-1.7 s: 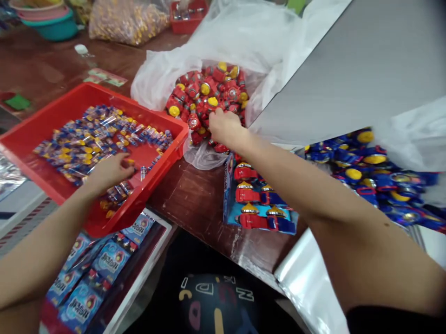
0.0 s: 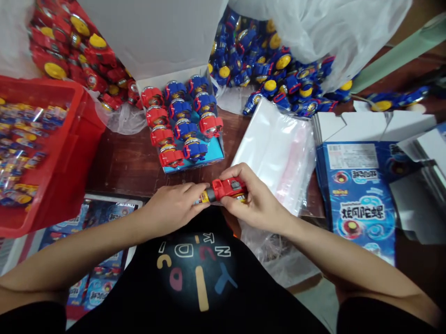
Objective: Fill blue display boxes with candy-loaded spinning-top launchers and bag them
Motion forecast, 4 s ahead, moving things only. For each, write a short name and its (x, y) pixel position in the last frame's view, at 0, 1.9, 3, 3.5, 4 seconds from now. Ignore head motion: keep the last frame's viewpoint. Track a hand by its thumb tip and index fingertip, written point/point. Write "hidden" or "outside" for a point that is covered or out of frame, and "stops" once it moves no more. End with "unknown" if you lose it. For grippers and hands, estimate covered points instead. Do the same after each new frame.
red spinning-top launcher: (229, 189) hidden (216, 152) stops
clear plastic bag: (275, 156) (275, 156) (275, 156) (275, 156) (331, 157)
left hand: (207, 205)/(207, 191) (138, 140)/(127, 142) (156, 154)/(151, 153) unknown
right hand: (222, 199)/(223, 185) (263, 91)/(251, 133) (221, 137)/(225, 140) (266, 143)/(269, 136) (320, 74)/(317, 77)

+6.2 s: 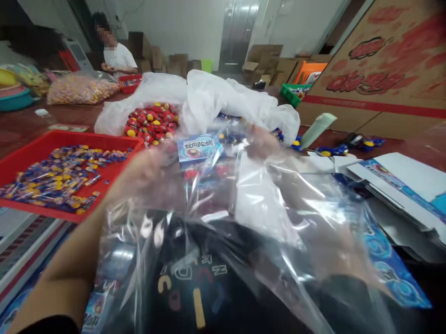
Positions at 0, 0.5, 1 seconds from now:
blue display box of launchers: (202, 160) (202, 160) (193, 187)
clear plastic bag: (223, 237) (207, 270) (195, 282)
left hand: (167, 185)/(168, 185) (185, 202)/(181, 197) (170, 229)/(168, 225)

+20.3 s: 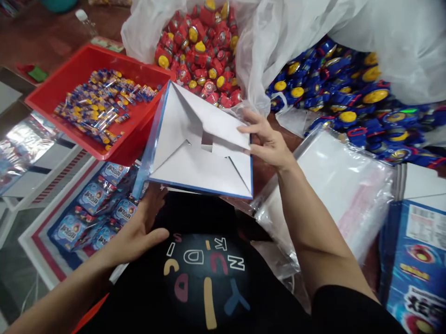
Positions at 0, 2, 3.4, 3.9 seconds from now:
empty blue display box with white flaps: (202, 147) (213, 95) (198, 118) (198, 118)
light blue insert card: (148, 158) (202, 122) (203, 130) (195, 127)
left hand: (166, 224)/(166, 186) (181, 144)/(186, 148) (208, 159)/(200, 136) (182, 132)/(184, 121)
right hand: (246, 150)/(238, 126) (227, 138)/(228, 139) (199, 122)/(196, 117) (230, 100)/(236, 94)

